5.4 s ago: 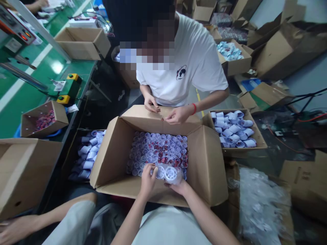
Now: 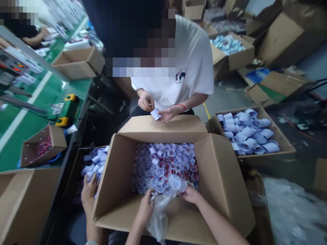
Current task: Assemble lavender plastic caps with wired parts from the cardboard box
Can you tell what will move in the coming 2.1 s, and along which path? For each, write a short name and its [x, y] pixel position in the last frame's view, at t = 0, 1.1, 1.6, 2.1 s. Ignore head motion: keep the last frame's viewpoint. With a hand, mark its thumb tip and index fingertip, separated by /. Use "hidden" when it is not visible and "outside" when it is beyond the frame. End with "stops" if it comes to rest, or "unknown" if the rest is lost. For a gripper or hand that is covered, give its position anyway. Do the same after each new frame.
bunch of clear plastic bags: [159, 218] [159, 214] [159, 177] [153, 176]
bagged pair of lavender caps: [177, 184] [169, 181] hidden hidden
left hand: [153, 201]/[156, 193] [163, 188]/[164, 178] [160, 160]/[156, 165] [150, 163]/[141, 171]

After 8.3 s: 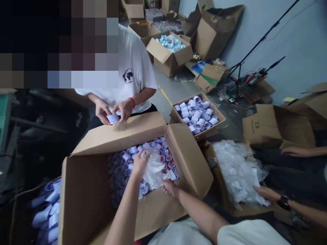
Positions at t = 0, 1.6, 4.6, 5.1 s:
bunch of clear plastic bags: [153, 170] [137, 215] [102, 232] outside
left hand: [147, 154]/[144, 157] [133, 203]/[133, 196] [102, 217]/[98, 218] [107, 230]/[112, 233]
right hand: [158, 183]/[158, 183] [152, 171]/[150, 177] unknown

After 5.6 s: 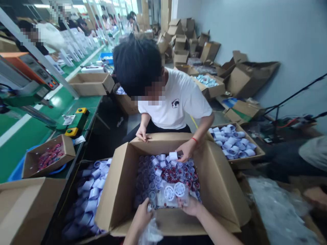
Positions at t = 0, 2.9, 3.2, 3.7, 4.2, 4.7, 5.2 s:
bunch of clear plastic bags: [151, 230] [134, 226] [136, 227] [138, 234] [152, 233] [153, 242] [158, 213]
bagged pair of lavender caps: hidden [161, 200] [158, 203] [154, 201] [166, 187] [171, 189] [171, 180]
left hand: [151, 211]/[155, 207] [127, 199]/[125, 212] [127, 206]/[125, 213] [130, 210]/[133, 206] [150, 197]/[149, 189] [159, 202]/[164, 203] [162, 182]/[161, 178]

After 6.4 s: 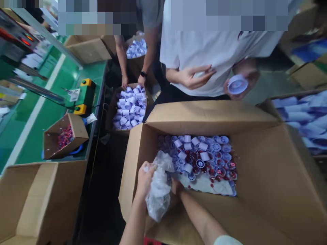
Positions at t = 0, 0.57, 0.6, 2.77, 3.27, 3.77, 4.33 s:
bunch of clear plastic bags: [159, 187] [153, 222] [155, 223] [150, 208] [152, 213] [154, 217] [195, 235]
bagged pair of lavender caps: hidden hidden hidden [160, 179] [160, 179] [173, 181] [206, 187]
left hand: [156, 167]/[150, 173] [152, 196]/[153, 193] [155, 196]/[157, 191] [143, 211]/[134, 225] unknown
right hand: [168, 182]/[169, 180] [174, 178]/[173, 182] [175, 178]/[175, 183] [164, 183]/[161, 176] [160, 187]/[159, 178] unknown

